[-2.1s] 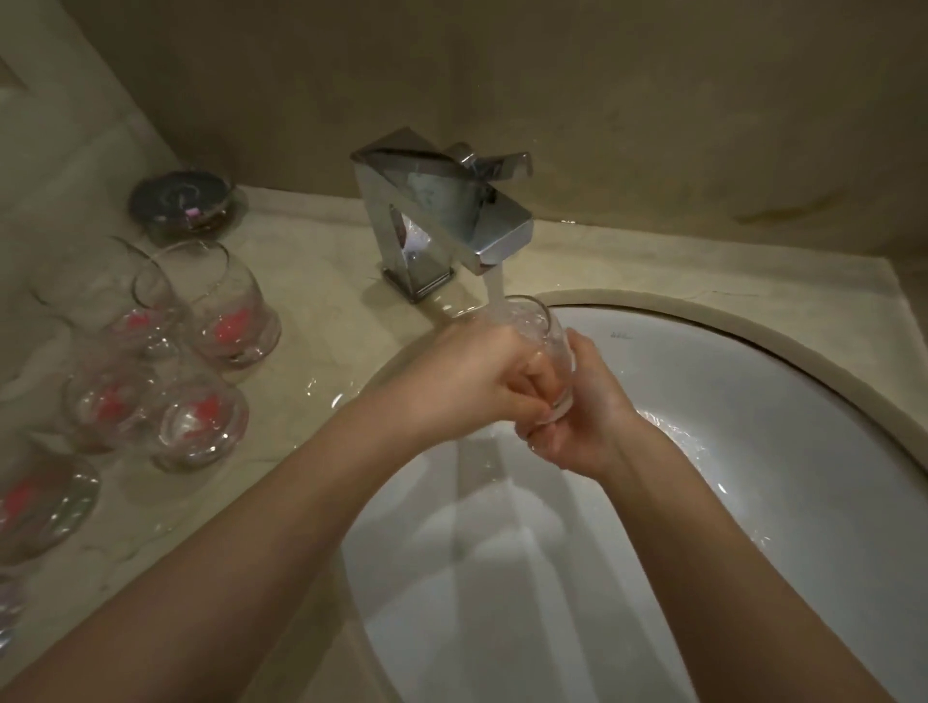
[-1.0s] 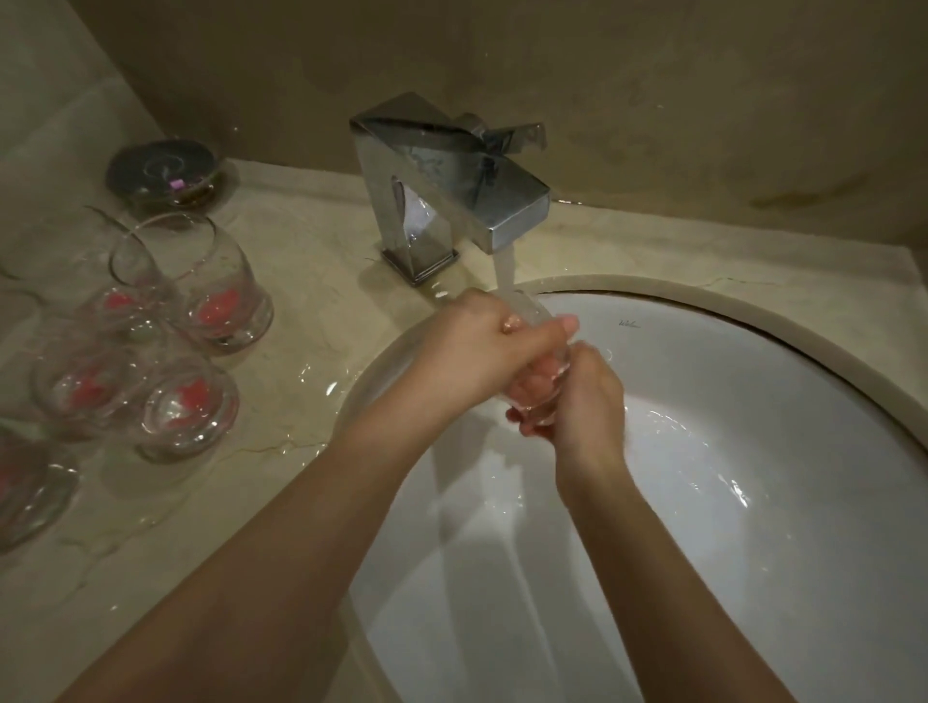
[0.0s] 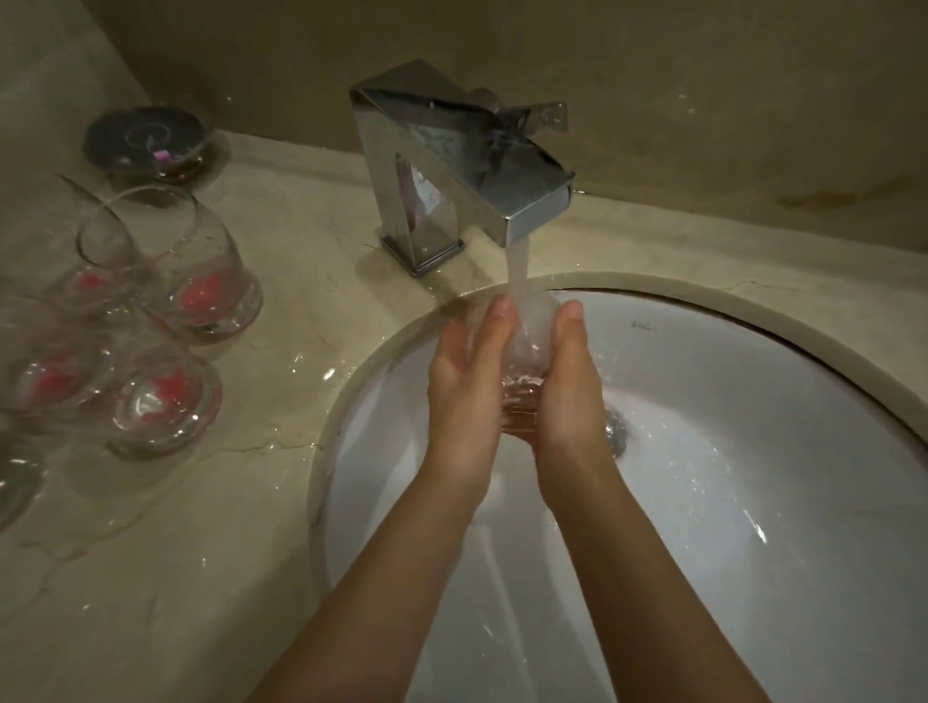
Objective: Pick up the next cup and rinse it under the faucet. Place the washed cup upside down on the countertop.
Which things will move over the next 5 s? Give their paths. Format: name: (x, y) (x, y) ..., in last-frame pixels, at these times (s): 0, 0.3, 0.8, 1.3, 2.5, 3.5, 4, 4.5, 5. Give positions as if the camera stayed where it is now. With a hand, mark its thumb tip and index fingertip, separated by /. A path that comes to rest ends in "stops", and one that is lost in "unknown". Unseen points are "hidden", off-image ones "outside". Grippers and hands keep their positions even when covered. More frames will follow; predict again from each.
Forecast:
clear glass cup: (525, 359) (518, 349) (526, 340) (521, 342) (515, 331) (514, 350) (506, 344) (498, 381) (544, 564)
left hand: (514, 294)/(506, 300) (520, 285)/(504, 277) (500, 278)/(514, 290) (491, 291)/(508, 300) (496, 286)/(504, 291) (547, 372)/(505, 300) (556, 365)/(499, 290) (546, 389)/(483, 310) (573, 442)/(517, 498)
right hand: (553, 291)/(506, 329) (542, 275)/(525, 327) (563, 277)/(498, 304) (509, 280)/(482, 322) (545, 276)/(507, 304) (564, 266)/(526, 284) (559, 80)/(555, 96) (561, 233)/(564, 207) (570, 439)/(570, 495)

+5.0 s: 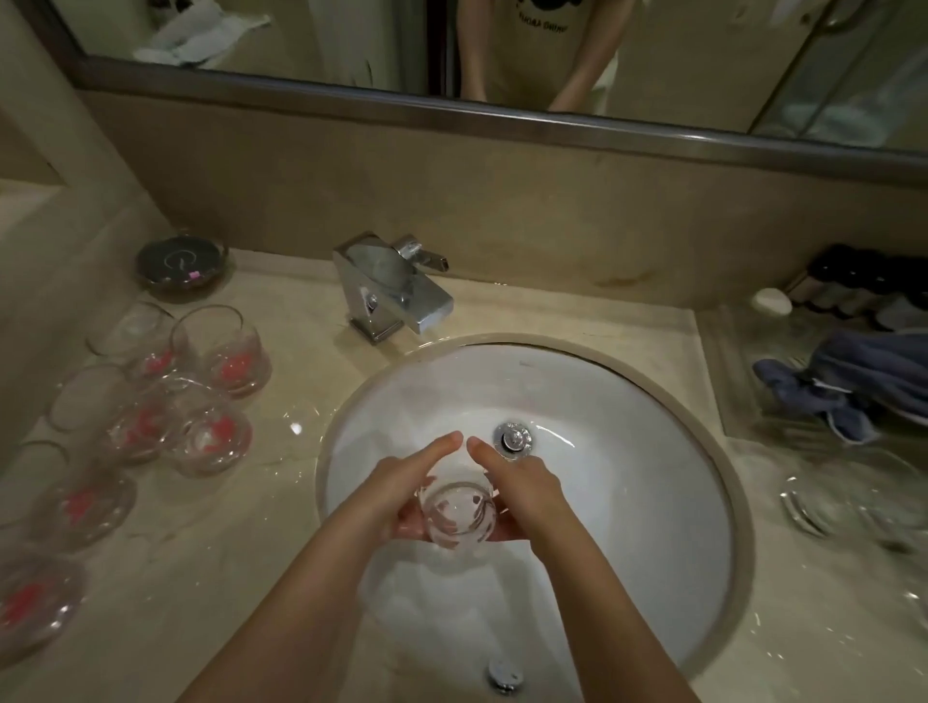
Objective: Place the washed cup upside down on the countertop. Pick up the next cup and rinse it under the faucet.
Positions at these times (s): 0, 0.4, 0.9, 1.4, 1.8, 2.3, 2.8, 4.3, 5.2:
clear glass cup: (460, 509) (492, 510) (649, 559) (873, 590) (847, 591) (849, 581) (861, 572) hidden (850, 594)
clear glass cup: (203, 428) (203, 428) (203, 428) hidden hidden hidden hidden hidden (250, 430)
left hand: (467, 434)/(446, 478) (508, 451)/(511, 491) (734, 565)/(679, 516) outside (912, 680)/(902, 551) (921, 668)/(899, 538) outside/(903, 528) (104, 451)/(123, 378) (249, 451)/(228, 361)
right hand: (461, 431)/(479, 473) (508, 445)/(518, 486) (715, 564)/(717, 531) outside (908, 669)/outside (926, 654)/outside outside (250, 456)/(230, 381) (239, 455)/(239, 376)

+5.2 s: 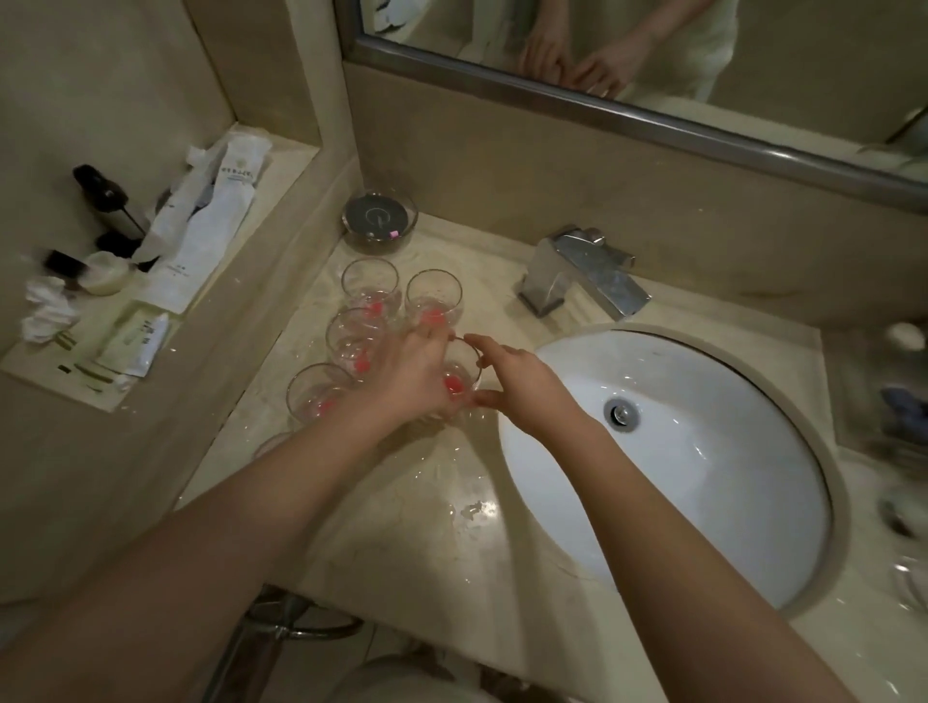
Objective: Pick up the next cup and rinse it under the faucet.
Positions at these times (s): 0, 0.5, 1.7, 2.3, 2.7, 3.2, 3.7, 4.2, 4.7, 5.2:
clear glass cup: (455, 377) (563, 381) (594, 353) (602, 350) (604, 357) (617, 357) (631, 347) (627, 353) stops
left hand: (475, 396)/(454, 320) (576, 412)/(557, 343) (614, 379)/(587, 323) (620, 376)/(594, 320) (623, 367)/(597, 325) (626, 347)/(636, 355) (639, 359)/(644, 346) (633, 354)/(639, 350) (629, 350)/(641, 347) (633, 348)/(642, 343)
right hand: (466, 398)/(465, 335) (625, 339)/(626, 322) (631, 240)/(616, 237) (623, 349)/(589, 370) (629, 349)/(594, 362) (632, 362)/(627, 346) (648, 355)/(638, 339) (650, 348)/(629, 352) (650, 344)/(630, 361) (650, 346)/(630, 353)

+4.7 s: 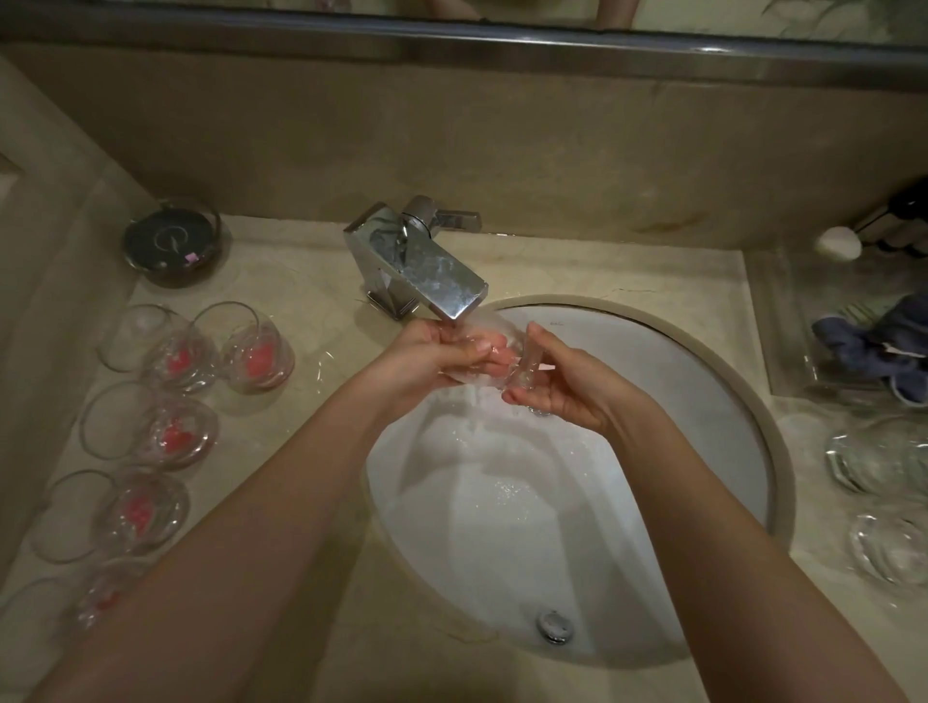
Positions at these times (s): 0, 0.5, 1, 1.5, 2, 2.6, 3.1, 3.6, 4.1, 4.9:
clear glass cup: (493, 352) (493, 358) (490, 365) (491, 367) (479, 376) (465, 396) (504, 445) (552, 510) (572, 559) (563, 496)
left hand: (489, 348)/(503, 341) (492, 346)/(506, 335) (499, 356)/(511, 351) (491, 356)/(506, 348) (489, 403)/(490, 393) (472, 426)/(476, 415) (512, 463)/(513, 449) (569, 464)/(522, 477) (565, 493)/(522, 523) (571, 463)/(551, 457)
right hand: (518, 332)/(503, 356) (517, 335)/(501, 344) (501, 349)/(488, 349) (505, 334)/(484, 360) (517, 228)/(503, 231) (464, 221)/(466, 217) (519, 413)/(492, 411) (566, 456)/(545, 490) (565, 490)/(549, 530) (592, 458)/(573, 472)

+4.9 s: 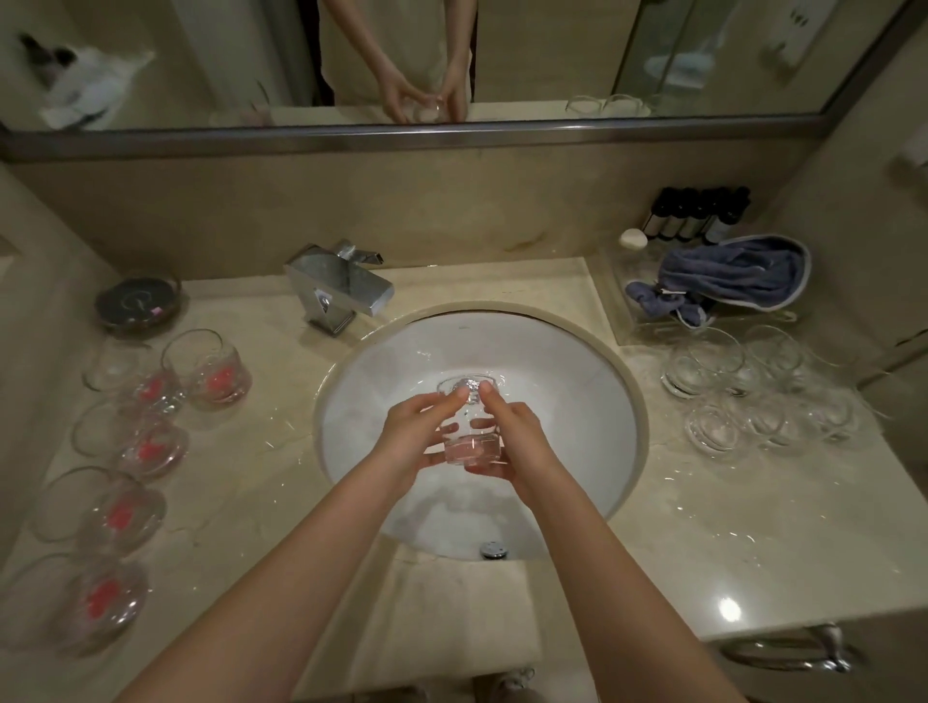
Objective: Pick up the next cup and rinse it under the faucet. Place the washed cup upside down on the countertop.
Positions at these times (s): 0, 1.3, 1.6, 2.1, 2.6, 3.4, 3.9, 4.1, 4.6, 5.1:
clear glass cup: (470, 422) (792, 484) (906, 500) (914, 477) (916, 472) (873, 479) (873, 479) hidden hidden hidden
left hand: (467, 389)/(459, 400) (801, 520)/(788, 427) (914, 544)/(909, 457) (922, 519)/(906, 443) (923, 509)/(900, 430) (848, 480)/(819, 423) (454, 431)/(445, 378) (286, 459)/(273, 406) (143, 396)/(138, 353) (231, 386)/(204, 333)
right hand: (479, 382)/(478, 410) (816, 504)/(819, 448) (910, 539)/outside (911, 511)/outside (915, 507)/outside (883, 490)/(889, 425) (545, 432)/(515, 372) (402, 431)/(366, 382) (236, 387)/(209, 335) (230, 376)/(208, 326)

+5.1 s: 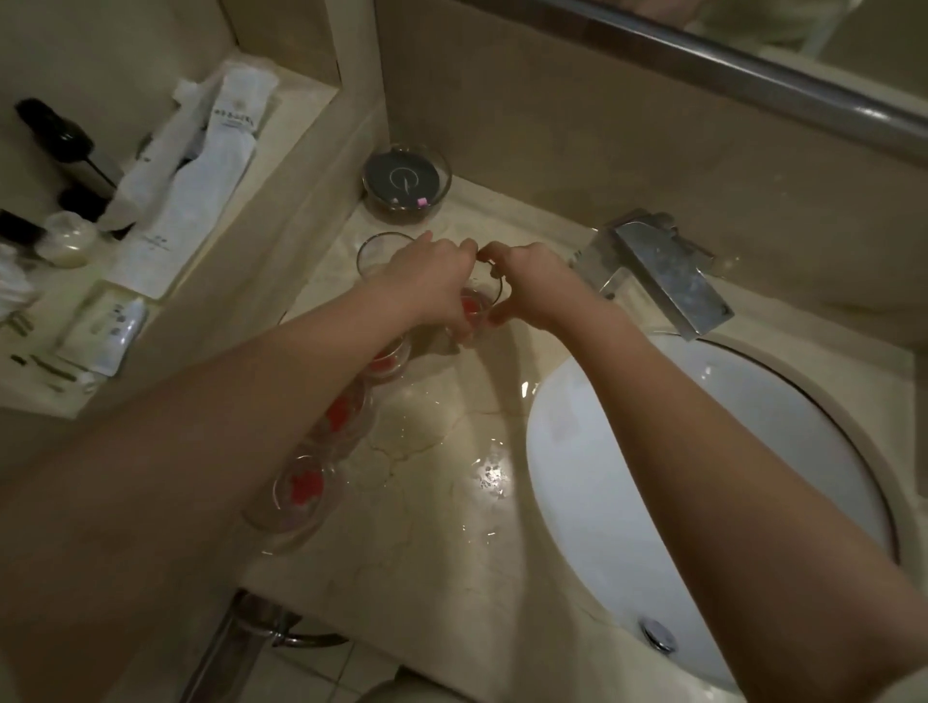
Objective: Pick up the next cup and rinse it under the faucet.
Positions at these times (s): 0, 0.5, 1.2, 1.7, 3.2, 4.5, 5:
clear glass cup: (476, 294) (557, 339) (633, 388) (661, 380) (689, 375) (666, 378) (664, 378)
left hand: (480, 332)/(470, 257) (590, 376)/(554, 304) (654, 410)/(622, 354) (683, 400)/(643, 346) (705, 389)/(728, 370) (683, 367)/(679, 369) (649, 335)/(661, 368)
right hand: (483, 321)/(478, 252) (606, 303)/(616, 274) (703, 241)/(685, 239) (709, 291)/(676, 314) (693, 375)/(686, 366) (691, 363)/(682, 358) (704, 376)/(677, 378)

